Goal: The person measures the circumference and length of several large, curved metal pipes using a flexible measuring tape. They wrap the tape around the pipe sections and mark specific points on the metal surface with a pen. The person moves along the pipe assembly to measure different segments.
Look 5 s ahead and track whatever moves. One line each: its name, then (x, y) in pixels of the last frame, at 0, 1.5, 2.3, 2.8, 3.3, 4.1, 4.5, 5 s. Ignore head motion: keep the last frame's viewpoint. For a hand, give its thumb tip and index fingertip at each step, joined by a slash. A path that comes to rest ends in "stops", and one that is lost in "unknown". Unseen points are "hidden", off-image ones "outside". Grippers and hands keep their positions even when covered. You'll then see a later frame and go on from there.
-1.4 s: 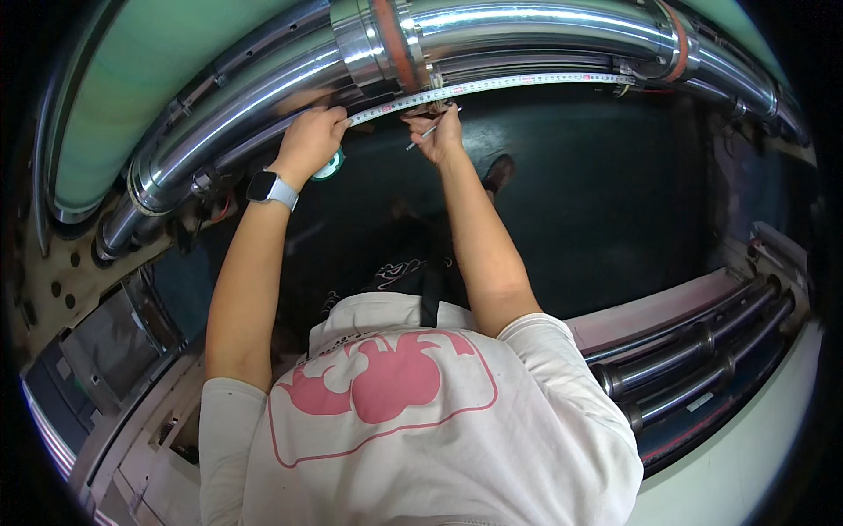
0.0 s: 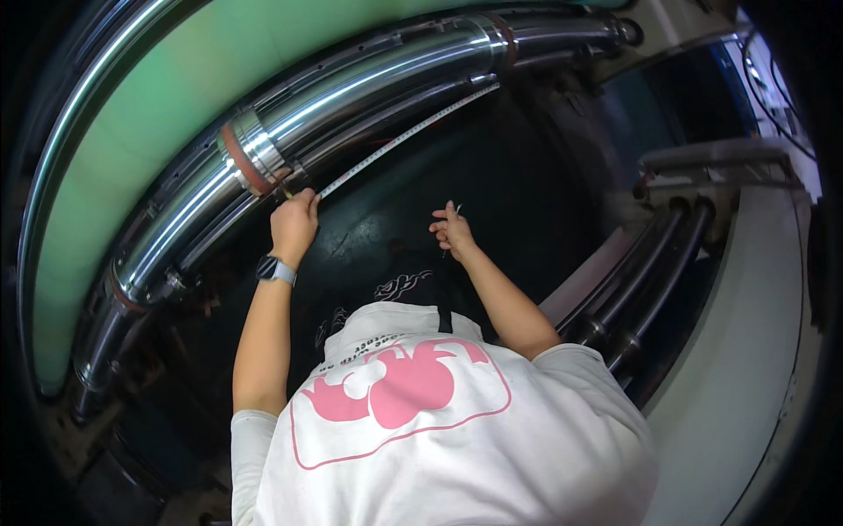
green tape measure with white blade: (314, 205) (284, 226) (283, 225) (289, 271) (195, 332) (186, 333) (188, 313) (178, 298)
silver L-shaped hex key: (452, 227) (433, 231) (431, 229) (408, 234) (333, 286) (313, 278) (249, 305) (239, 297)
left hand: (317, 197)/(311, 202) (283, 199)/(282, 200) (283, 196)/(279, 198) (300, 246)/(295, 248) (194, 304)/(193, 306) (182, 306)/(180, 306) (181, 288)/(182, 284) (178, 287)/(179, 288)
right hand: (450, 201)/(434, 214) (419, 216)/(411, 230) (419, 214)/(411, 229) (394, 223)/(388, 237) (322, 278)/(323, 288) (298, 271)/(301, 281) (239, 282)/(236, 291) (227, 273)/(223, 283)

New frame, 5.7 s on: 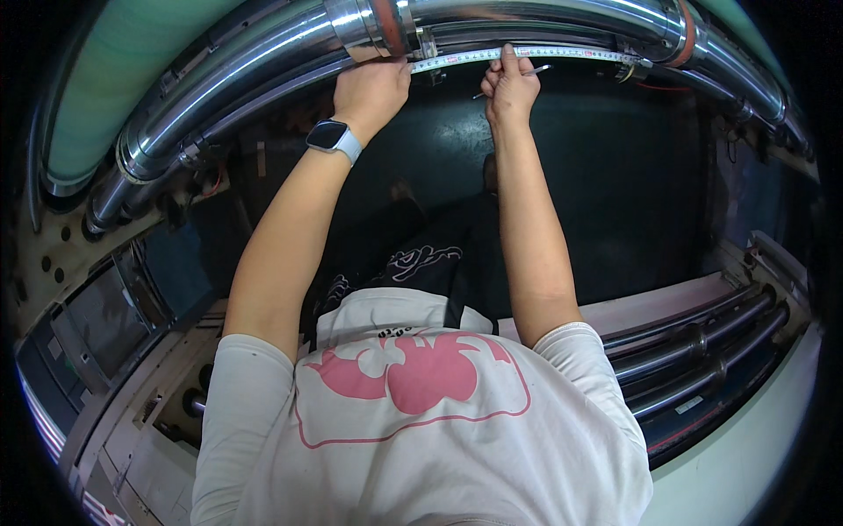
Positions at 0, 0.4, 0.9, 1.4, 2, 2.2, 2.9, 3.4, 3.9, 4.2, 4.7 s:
green tape measure with white blade: (393, 82) (396, 78) (393, 78) (394, 78) (392, 78) (393, 77) (390, 80) (330, 196) (302, 270) (309, 282) (311, 250)
silver L-shaped hex key: (511, 82) (510, 81) (510, 80) (509, 80) (517, 88) (482, 91) (469, 85) (481, 103) (429, 86) (429, 81) (438, 82)
left hand: (410, 68)/(403, 69) (419, 65)/(403, 64) (417, 64)/(401, 65) (417, 64)/(401, 64) (417, 63)/(401, 64) (421, 63)/(398, 65) (421, 63)/(391, 71) (438, 120)/(407, 127) (309, 222)/(301, 234) (312, 233)/(307, 245) (323, 203)/(317, 216)
right hand: (509, 46)/(505, 62) (509, 45)/(503, 59) (508, 44)/(502, 59) (508, 45)/(501, 58) (510, 57)/(500, 64) (471, 60)/(471, 68) (456, 60)/(458, 70) (483, 123)/(475, 119) (431, 94)/(447, 91) (434, 82)/(456, 67) (436, 85)/(469, 72)

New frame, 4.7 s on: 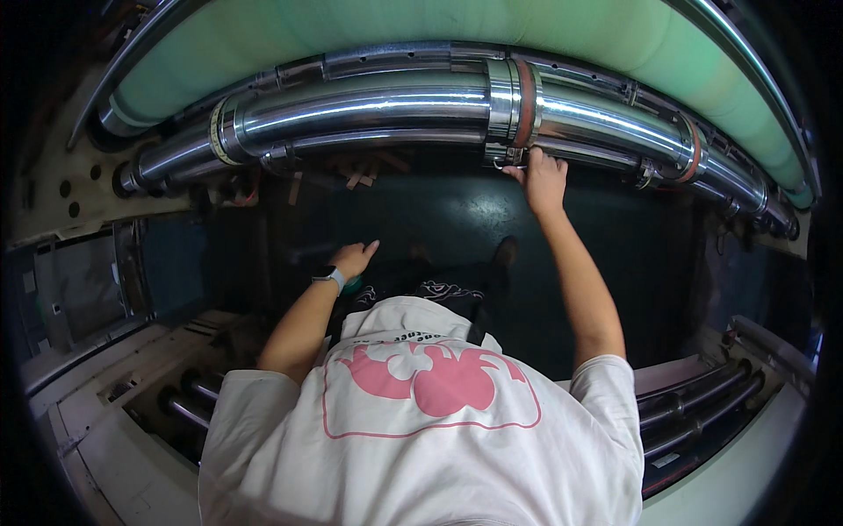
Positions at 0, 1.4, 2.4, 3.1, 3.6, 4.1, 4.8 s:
green tape measure with white blade: (352, 283) (454, 106) (467, 97) (474, 91) hidden hidden hidden
silver L-shaped hex key: (507, 166) (556, 125) (493, 55) (497, 58) (500, 59) hidden hidden
left hand: (377, 243)/(363, 254) (475, 68)/(483, 62) (488, 62)/(494, 55) (496, 66)/(500, 62) (488, 68)/(485, 61) (498, 63)/(498, 56) (492, 72)/(506, 58)
right hand: (505, 168)/(531, 163) (551, 138)/(551, 128) (503, 48)/(508, 51) (497, 60)/(504, 59) (497, 47)/(506, 49) (501, 58)/(509, 52) (524, 62)/(530, 66)

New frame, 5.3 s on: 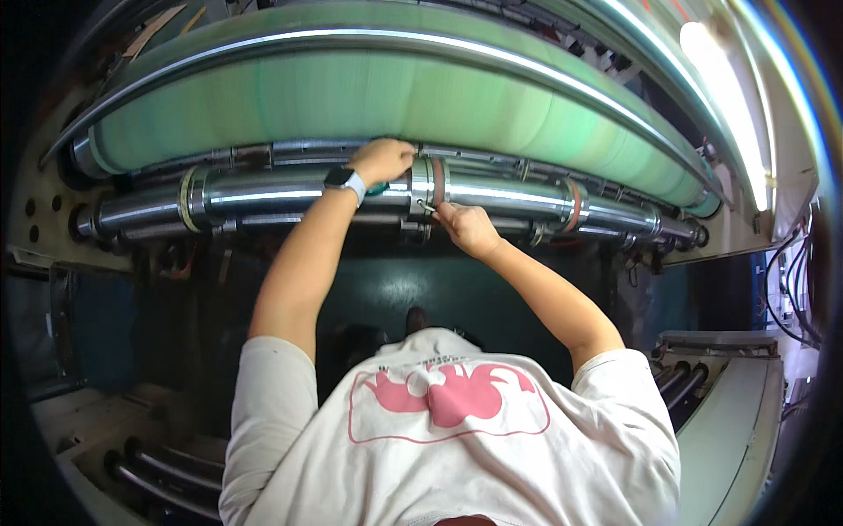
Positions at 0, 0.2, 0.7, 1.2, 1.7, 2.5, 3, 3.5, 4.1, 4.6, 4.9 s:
green tape measure with white blade: (377, 187) (372, 198) hidden hidden hidden hidden hidden hidden (288, 365) (271, 382) (272, 379)
silver L-shaped hex key: (431, 208) (431, 223) (431, 213) (437, 202) (434, 188) (434, 186) (438, 186) hidden hidden (431, 217) (396, 228)
left hand: (409, 158)/(410, 154) (409, 183)/(420, 156) (416, 218)/(418, 154) (419, 213)/(419, 152) (419, 214)/(421, 153) (423, 217)/(425, 152) (420, 216)/(422, 154) (325, 328)/(304, 301) (304, 342)/(290, 335) (286, 363)/(273, 358) (284, 358)/(272, 356)
right hand: (438, 215)/(445, 211) (440, 231)/(447, 228) (437, 214)/(453, 206) (439, 204)/(452, 197) (436, 196)/(445, 192) (436, 186)/(443, 187) (440, 194)/(447, 193) (453, 200)/(456, 197) (453, 182)/(457, 179) (438, 213)/(426, 232) (442, 212)/(428, 236)

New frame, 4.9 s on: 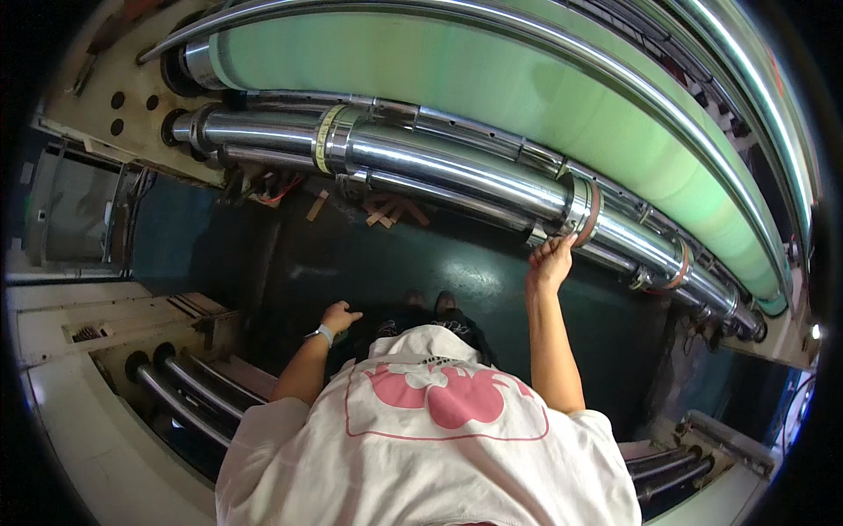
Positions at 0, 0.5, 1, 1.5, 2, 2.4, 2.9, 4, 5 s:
green tape measure with white blade: (340, 334) (340, 303) (289, 294) (243, 285) (262, 309) (278, 297) (283, 289) (298, 280) (304, 197)
silver L-shaped hex key: (529, 234) (469, 236) (370, 205) (369, 204) (376, 199) (371, 199) (373, 198) (317, 245) (431, 250)
left hand: (360, 317)/(346, 311) (360, 280)/(348, 271) (243, 323)/(242, 311) (265, 263)/(260, 252) (280, 288)/(273, 282) (302, 275)/(296, 263) (310, 265)/(305, 253) (328, 267)/(332, 226) (322, 177)/(322, 174)
right hand: (575, 234)/(556, 252) (474, 245)/(476, 256) (375, 211)/(377, 210) (371, 206)/(376, 215) (376, 200)/(388, 202) (374, 201)/(387, 204) (375, 199)/(384, 204) (311, 253)/(314, 253) (582, 251)/(580, 254)

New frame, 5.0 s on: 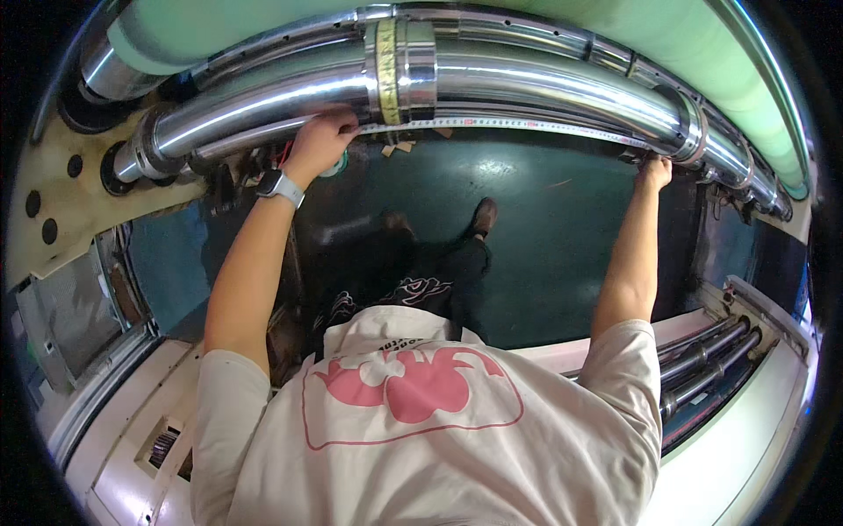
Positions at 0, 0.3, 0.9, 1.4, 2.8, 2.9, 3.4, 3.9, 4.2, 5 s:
silver L-shaped hex key: (516, 178) (542, 169) (401, 157) (404, 154) (407, 154) (408, 153) (409, 152) (409, 154) (461, 161) hidden
left hand: (357, 131)/(353, 127) (361, 131)/(354, 128) (365, 128)/(358, 122) (365, 125)/(357, 120) (364, 124)/(358, 119) (362, 124)/(358, 118) (363, 123)/(358, 115) (361, 121)/(359, 112) (360, 119)/(358, 112) (335, 130)/(333, 121)
right hand: (653, 148)/(652, 151) (539, 154)/(527, 162) (432, 124)/(401, 126) (432, 127)/(408, 124) (430, 125)/(410, 123) (429, 125)/(409, 124) (432, 125)/(410, 125) (430, 123)/(407, 124) (480, 133)/(453, 131) (652, 141)/(649, 141)

